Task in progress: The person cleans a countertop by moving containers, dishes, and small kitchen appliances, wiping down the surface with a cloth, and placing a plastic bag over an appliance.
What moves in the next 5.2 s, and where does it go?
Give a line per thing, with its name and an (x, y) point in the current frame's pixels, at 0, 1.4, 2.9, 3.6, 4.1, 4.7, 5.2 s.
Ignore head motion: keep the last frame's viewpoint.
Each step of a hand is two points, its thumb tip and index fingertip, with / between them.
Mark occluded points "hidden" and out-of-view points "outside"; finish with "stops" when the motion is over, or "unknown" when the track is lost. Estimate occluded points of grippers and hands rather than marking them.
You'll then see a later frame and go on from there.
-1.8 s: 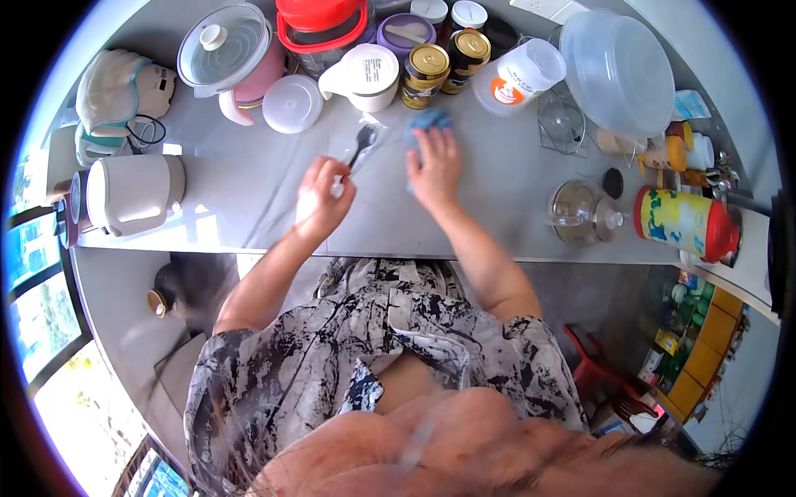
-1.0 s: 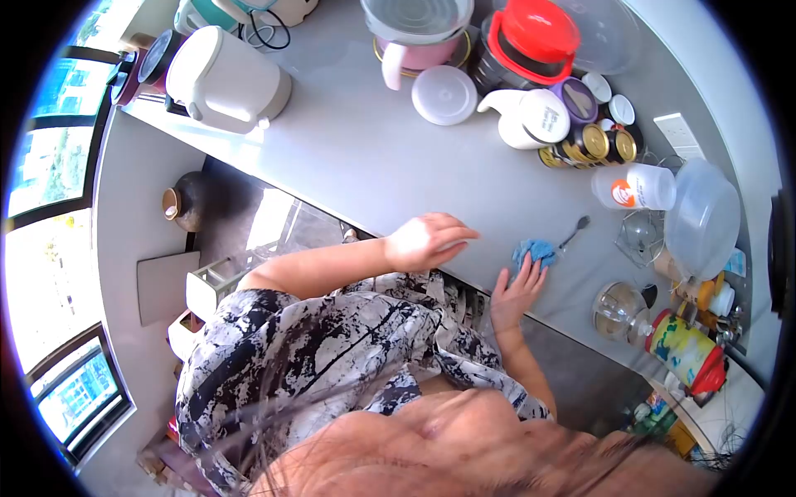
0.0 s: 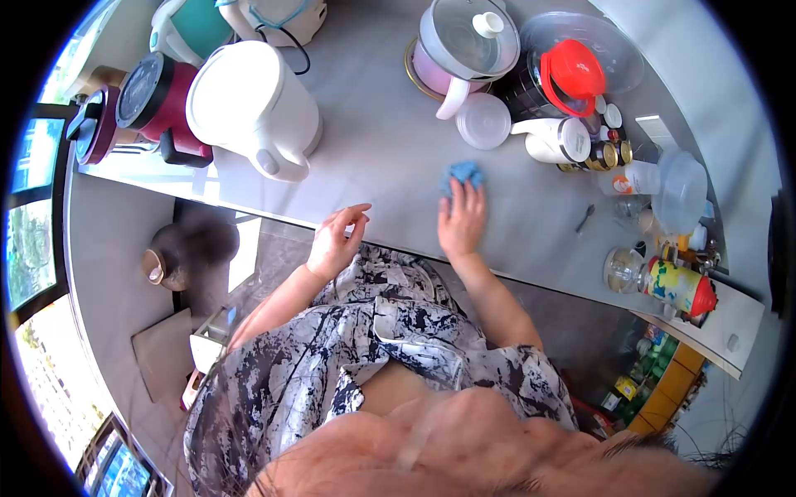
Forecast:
blue cleaning cloth: (463, 175) (341, 187) (368, 117) (481, 178) (481, 201) (329, 140) (280, 88)
white electric kettle: (252, 107) (234, 124) (198, 151) (230, 154) (282, 114) (366, 65) (366, 65)
magenta soy milk maker jug: (163, 104) (163, 104) (163, 104) (163, 104) (163, 104) (163, 104) (143, 105)
left hand: (363, 220)/(369, 206) (204, 186)/(222, 207) (167, 224)/(192, 235) (218, 174)/(227, 162) (266, 140)/(275, 137) (319, 147)/(324, 125) (169, 135)/(185, 145)
right hand: (442, 200)/(455, 179) (356, 206)/(339, 192) (374, 139)/(365, 119) (474, 201)/(476, 185) (470, 227)/(474, 208) (321, 182)/(319, 155) (272, 115)/(277, 94)

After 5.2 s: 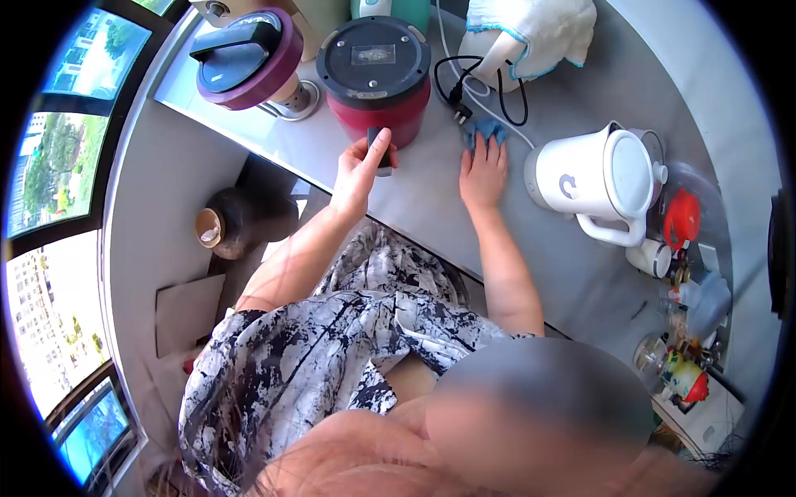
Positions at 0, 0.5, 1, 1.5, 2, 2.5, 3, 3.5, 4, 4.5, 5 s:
blue cleaning cloth: (484, 132) (428, 101) (422, 63) (345, 153) (342, 130) (511, 189) (442, 209) (477, 240) (519, 279) stops
magenta soy milk maker jug: (376, 81) (341, 123) (315, 212) (312, 217) (291, 237) (298, 233) (323, 181) (424, 189) (381, 141) (428, 169) (473, 182)
magenta and black motor lid: (249, 60) (249, 60) (249, 60) (249, 60) (249, 60) (249, 60) (249, 60) (249, 60) (249, 60) (310, 70) (453, 23)
left hand: (384, 134)/(390, 152) (324, 186)/(323, 204) (295, 268)/(299, 262) (283, 272)/(288, 270) (273, 288)/(278, 280) (282, 292)/(279, 271) (291, 249)/(292, 232) (344, 196)/(325, 229) (363, 197)/(376, 203) (346, 191)/(365, 192) (422, 233)/(415, 217)
right hand: (467, 154)/(478, 135) (423, 126)/(426, 102) (413, 80)/(421, 64) (358, 182)/(346, 171) (355, 154)/(346, 141) (499, 204)/(507, 185) (446, 231)/(441, 214) (475, 243)/(506, 201) (421, 146)/(427, 123) (270, 86)/(277, 33) outside

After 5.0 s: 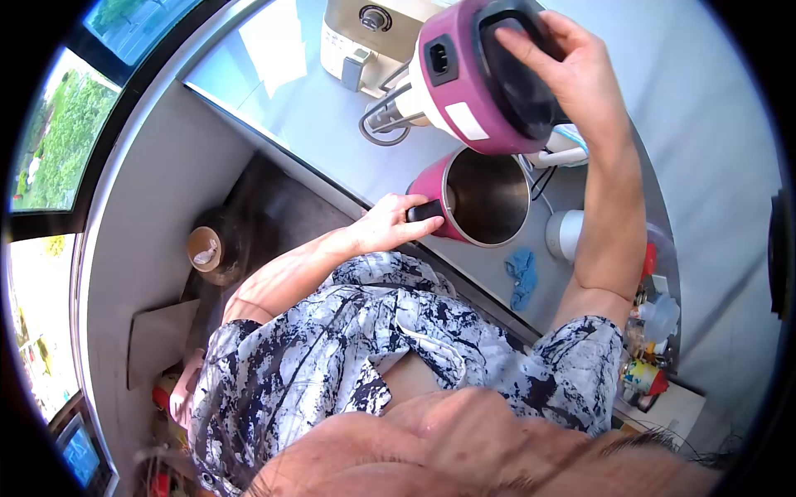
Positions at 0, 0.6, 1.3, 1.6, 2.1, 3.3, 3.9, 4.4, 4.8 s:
magenta soy milk maker jug: (473, 196) (453, 188) (434, 189) (432, 188) (433, 189) (432, 211) (435, 207) (458, 189) (446, 185)
magenta and black motor lid: (491, 77) (556, 185) (485, 184) (489, 183) (492, 183) (550, 194) (528, 197) (515, 189) (504, 183)
left hand: (440, 226)/(427, 221) (422, 195)/(408, 197) (426, 198)/(424, 193) (428, 200)/(430, 198) (432, 207)/(427, 206) (484, 198)/(459, 195) (473, 209)/(460, 197) (450, 200)/(438, 201) (430, 189)/(429, 185)
right hand: (503, 35)/(508, 23) (579, 166)/(590, 158) (484, 183)/(498, 162) (488, 181)/(508, 164) (511, 180)/(513, 165) (568, 175)/(565, 177) (541, 170)/(561, 189) (542, 209)/(576, 173) (537, 228)/(524, 210)

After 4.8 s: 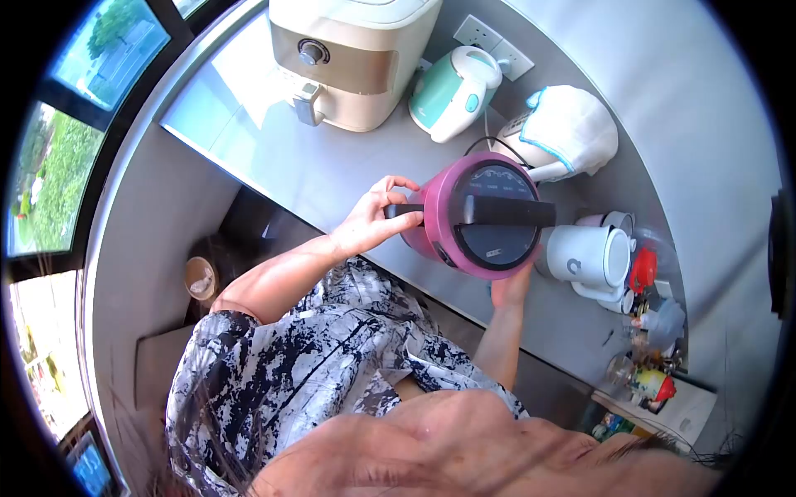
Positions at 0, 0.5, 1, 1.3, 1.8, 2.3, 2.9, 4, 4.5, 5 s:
blue cleaning cloth: (512, 301) (512, 301) (519, 245) (447, 229) (554, 317) (534, 294) (496, 255) (395, 220) (416, 180) (435, 146)
magenta soy milk maker jug: (433, 221) (462, 210) (474, 216) (464, 210) (518, 234) (516, 213) (614, 272) stops
magenta and black motor lid: (489, 215) (437, 205) (417, 199) (428, 191) (485, 175) (552, 214) (629, 336) stops
small white plastic scoop: hidden hidden hidden hidden hidden hidden (449, 78) (449, 78) (449, 78) (436, 100)
small silver metal can: hidden hidden hidden hidden hidden hidden (495, 127) (495, 127) (491, 133) (477, 166)
left hand: (419, 221)/(419, 216) (373, 207)/(373, 212) (339, 195)/(343, 183) (322, 186)/(328, 172) (389, 162)/(391, 171) (485, 253)/(482, 228) (368, 245)/(371, 235) (441, 173)/(458, 138) (484, 151)/(490, 147) (429, 127)/(433, 122)
right hand: (528, 247)/(515, 229) (494, 258)/(506, 238) (512, 249)/(525, 239) (440, 245)/(441, 228) (549, 323)/(556, 317) (425, 263)/(434, 246) (477, 263)/(487, 252) (392, 240)/(394, 215) (413, 169)/(430, 153) (417, 156)/(429, 142)

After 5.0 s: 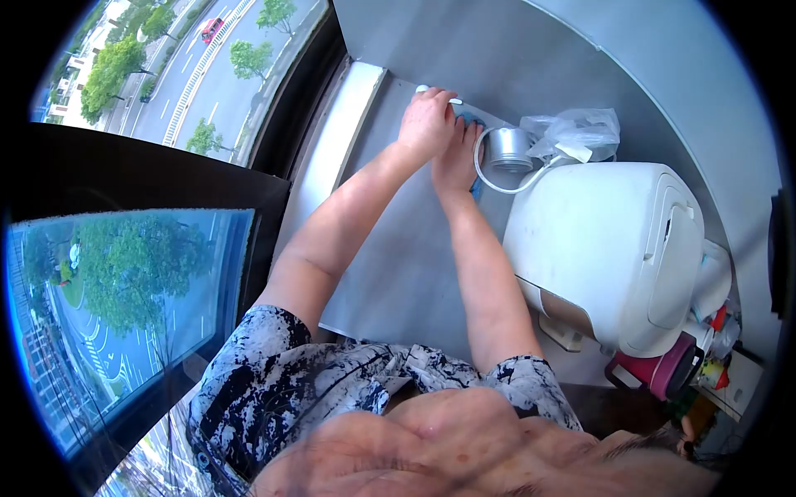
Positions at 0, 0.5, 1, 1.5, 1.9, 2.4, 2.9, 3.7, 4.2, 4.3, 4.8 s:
blue cleaning cloth: (470, 123) (465, 116) (406, 99) (363, 236) (398, 185) (421, 104) (390, 92) (433, 129) (377, 230) (422, 170) (444, 249)
small white plastic scoop: (435, 94) (407, 106) (342, 173) (326, 218) (332, 209) (341, 220) (326, 231) (340, 231) (339, 226) (340, 233) (374, 198)
left hand: (452, 110)/(458, 100) (396, 123)/(392, 114) (349, 186)/(328, 161) (338, 213)/(313, 184) (343, 218)/(322, 190) (351, 231)/(331, 202) (343, 243)/(322, 218) (355, 247)/(336, 220) (348, 234)/(329, 205) (356, 235)/(337, 207) (387, 196)/(378, 187)
right hand: (451, 139)/(462, 118) (453, 128)/(468, 110) (406, 104)/(405, 86) (371, 228)/(357, 212) (404, 186)/(404, 160) (410, 117)/(412, 100) (379, 97)/(379, 83) (410, 103)/(411, 92) (385, 232)/(378, 217) (418, 169)/(422, 150) (448, 256)/(442, 229)

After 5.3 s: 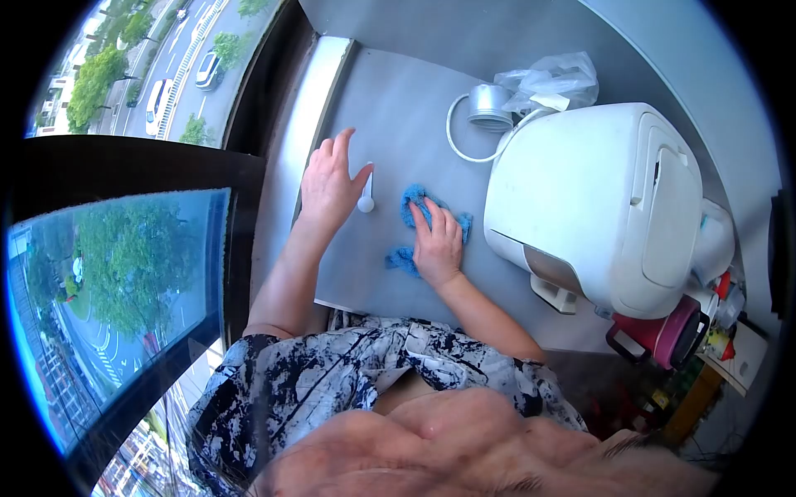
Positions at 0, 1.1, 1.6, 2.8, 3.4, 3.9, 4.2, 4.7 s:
blue cleaning cloth: (419, 221) (408, 236) (443, 198) hidden (379, 80) (368, 85) (374, 116) (388, 117)
small silver metal can: (490, 107) (480, 126) (533, 106) hidden (578, 99) (525, 100) (498, 127) (498, 127)
clear plastic bag: (550, 83) (511, 96) (543, 45) (650, 60) (605, 50) (565, 60) (519, 83) (519, 83)
left hand: (375, 165)/(356, 132) (468, 162)/(496, 129) (539, 105)/(551, 80) (598, 108)/(619, 99) (565, 98)/(588, 88) (520, 107)/(538, 96) (486, 128)/(503, 100) (381, 204)/(372, 194)
right hand: (422, 233)/(414, 206) (421, 201)/(425, 174) (461, 185)/(474, 159) (479, 92)/(503, 81) (374, 99)/(380, 84) (369, 96)/(365, 76) (385, 131)/(378, 111) (393, 103)/(388, 80)

